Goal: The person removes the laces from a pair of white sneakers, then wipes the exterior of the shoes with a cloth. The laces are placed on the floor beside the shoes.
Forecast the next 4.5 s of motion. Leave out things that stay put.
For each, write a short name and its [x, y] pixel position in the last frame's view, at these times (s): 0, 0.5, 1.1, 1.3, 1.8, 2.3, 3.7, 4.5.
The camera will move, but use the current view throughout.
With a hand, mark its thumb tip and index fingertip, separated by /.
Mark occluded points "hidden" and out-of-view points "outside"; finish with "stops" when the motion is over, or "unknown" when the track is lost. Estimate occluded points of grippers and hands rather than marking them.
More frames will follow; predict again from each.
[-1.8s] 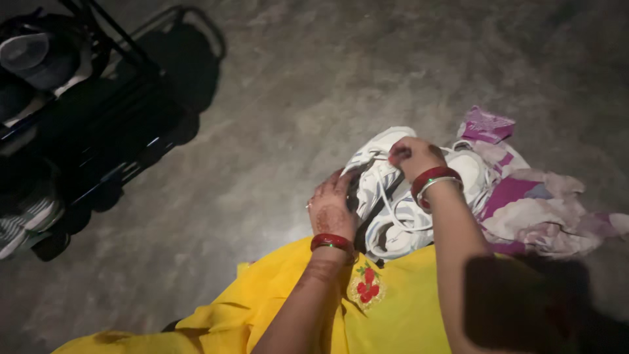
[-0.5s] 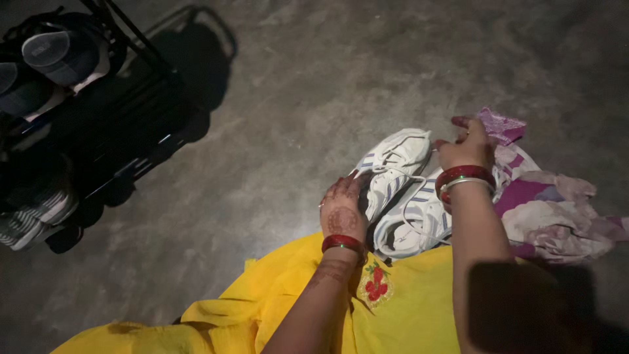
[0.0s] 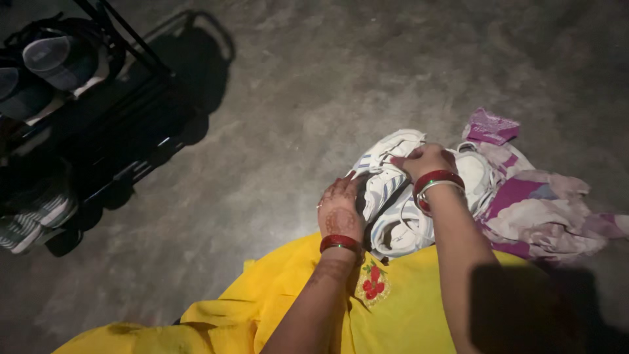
white sneaker with blue-grey stripes: [381, 178] [379, 180] [374, 184] [370, 184] [376, 185] [378, 182] [378, 181] [375, 194]
white shoelace: [388, 159] [425, 136] [391, 182] [386, 183] [409, 163] [400, 159] [410, 157] [375, 164]
left hand: [351, 201]/[358, 176] [349, 208]/[360, 178] [353, 210]/[359, 185] [352, 213]/[358, 186] [355, 212]/[360, 186] [353, 213]/[357, 188] [364, 206]/[356, 175] [364, 216]/[356, 177]
right hand: [395, 162]/[411, 163] [436, 116]/[438, 116] [402, 156]/[407, 142] [391, 172]/[397, 159] [429, 146]/[438, 132] [416, 149]/[410, 141] [443, 143]/[439, 138] [387, 148]/[387, 146]

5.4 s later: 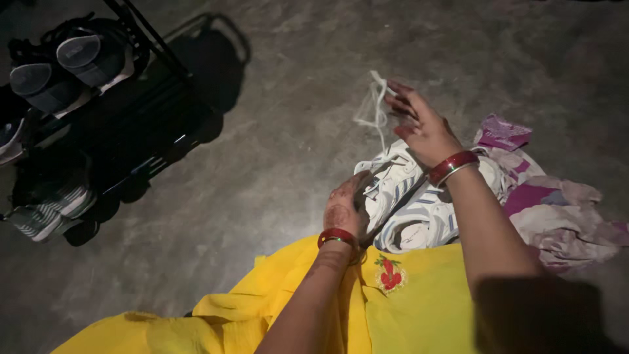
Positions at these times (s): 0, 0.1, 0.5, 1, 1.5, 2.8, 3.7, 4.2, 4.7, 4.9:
white sneaker with blue-grey stripes: [385, 187] [386, 187] [380, 186] [381, 181] [384, 179] [387, 174] [388, 173] [382, 179] [386, 172] [386, 172]
white shoelace: [377, 116] [361, 115] [348, 128] [352, 128] [357, 130] [391, 149] [401, 149] [379, 152] [413, 149] [408, 147]
left hand: [358, 205]/[366, 174] [357, 204]/[366, 173] [357, 201]/[362, 172] [353, 185]/[355, 162] [359, 182]/[367, 157] stops
right hand: [399, 127]/[398, 99] [401, 135]/[397, 123] [392, 156]/[395, 152] [397, 148]/[397, 149] [400, 136]/[397, 141] [465, 138]/[465, 131] [492, 113]/[492, 115] [389, 158]/[391, 153] [451, 116]/[457, 114] [424, 136]/[439, 123]

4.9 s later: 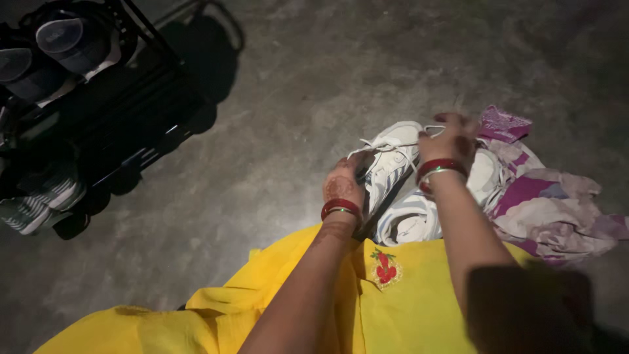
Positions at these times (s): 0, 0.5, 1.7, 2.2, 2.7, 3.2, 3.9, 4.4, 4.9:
white sneaker with blue-grey stripes: [385, 169] [381, 173] [378, 163] stops
white shoelace: [408, 144] [388, 145] [410, 158] [449, 135] [413, 120] [436, 130] [415, 135] [422, 132] [413, 133]
right hand: [425, 132]/[440, 119] [392, 143]/[394, 138] [415, 143]/[416, 133] [391, 129]/[386, 121] [445, 97]/[437, 90] [401, 139]/[401, 125] [433, 128]/[428, 112] [470, 107]/[482, 94] [434, 116]/[432, 112]

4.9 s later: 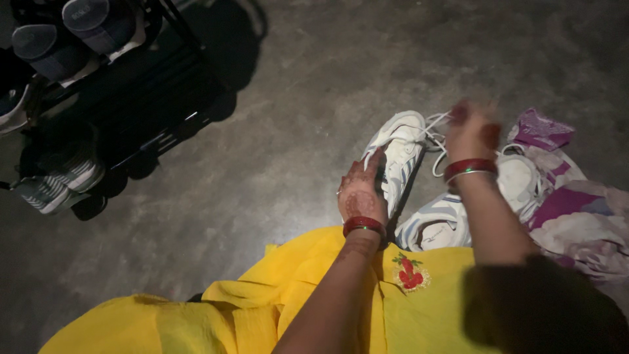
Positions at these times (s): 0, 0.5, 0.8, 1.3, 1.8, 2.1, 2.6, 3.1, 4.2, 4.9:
white sneaker with blue-grey stripes: [395, 165] [397, 164] [399, 165] [395, 163] [402, 164] [400, 168] [409, 173] [409, 174] [366, 178] [367, 184]
white shoelace: [436, 136] [462, 126] [445, 140] [467, 128] [478, 131] [478, 136] [452, 128] [475, 135] [454, 140] [438, 145]
left hand: [368, 186]/[379, 150] [369, 186]/[380, 149] [369, 187]/[381, 149] [368, 186]/[377, 150] [371, 188]/[384, 150] [379, 189]/[392, 152] [379, 188]/[395, 156] [380, 185]/[393, 157] [397, 182]/[404, 156] [428, 166]/[429, 163]
right hand: [460, 119]/[458, 114] [421, 143]/[418, 134] [484, 121]/[491, 106] [417, 150]/[417, 138] [438, 131]/[431, 116] [409, 140]/[409, 133] [483, 114]/[486, 109] [423, 155]/[423, 144] [505, 165]/[501, 157] [485, 195]/[513, 183]

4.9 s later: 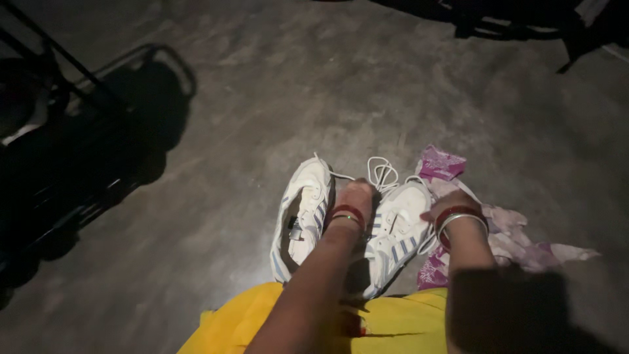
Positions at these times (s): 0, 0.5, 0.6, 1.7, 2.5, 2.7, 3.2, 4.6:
white shoelace: [379, 174] [417, 168] [408, 157] [374, 178] [366, 173] [358, 168] [337, 183] [337, 183]
white shoelace: [429, 211] [434, 226] [432, 225] [396, 185] [374, 187] [369, 183] [340, 197] [340, 197]
purple and pale pink patterned cloth: [496, 234] [496, 234] [496, 234] [434, 207] [459, 182] [431, 223] [412, 229] [311, 226]
left hand: [372, 195]/[373, 191] [424, 191]/[422, 179] [417, 178]/[412, 172] [405, 211]/[403, 184] [338, 160]/[334, 161] [329, 144]/[325, 141] [363, 212]/[360, 194] [286, 211]/[301, 210]
right hand: [424, 217]/[446, 204] [420, 151]/[423, 139] [424, 157]/[424, 142] [432, 178]/[442, 169] [500, 152]/[488, 159] [442, 186]/[458, 191] [408, 206]/[438, 180] [331, 215]/[318, 186]

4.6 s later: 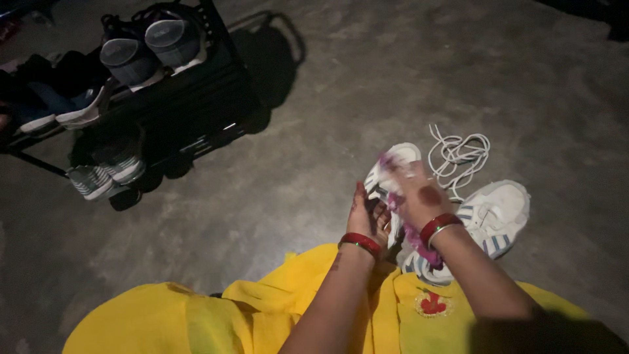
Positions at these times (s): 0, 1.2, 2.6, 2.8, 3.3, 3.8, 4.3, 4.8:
white sneaker with blue-grey stripes: [387, 189] [331, 198] stops
white sneaker with blue-grey stripes: [479, 228] [476, 286] [382, 213] [381, 215] [379, 220] [376, 218] [384, 223] [378, 221]
purple and pale pink patterned cloth: [405, 205] [477, 245] [445, 178] [491, 167] [428, 244] [453, 192] [405, 212] [405, 209]
left hand: [361, 189]/[374, 191] [441, 254]/[437, 235] [352, 203]/[357, 208] [362, 194]/[369, 206] [379, 208]/[374, 190] [371, 207]/[374, 187] [374, 216]/[367, 210] [347, 205]/[354, 203]
right hand: [408, 201]/[399, 170] [481, 224]/[527, 203] [441, 192]/[452, 165] [479, 169]/[503, 148] [415, 228]/[406, 209] [453, 189]/[465, 161] [374, 209]/[387, 186] [417, 205]/[414, 179]

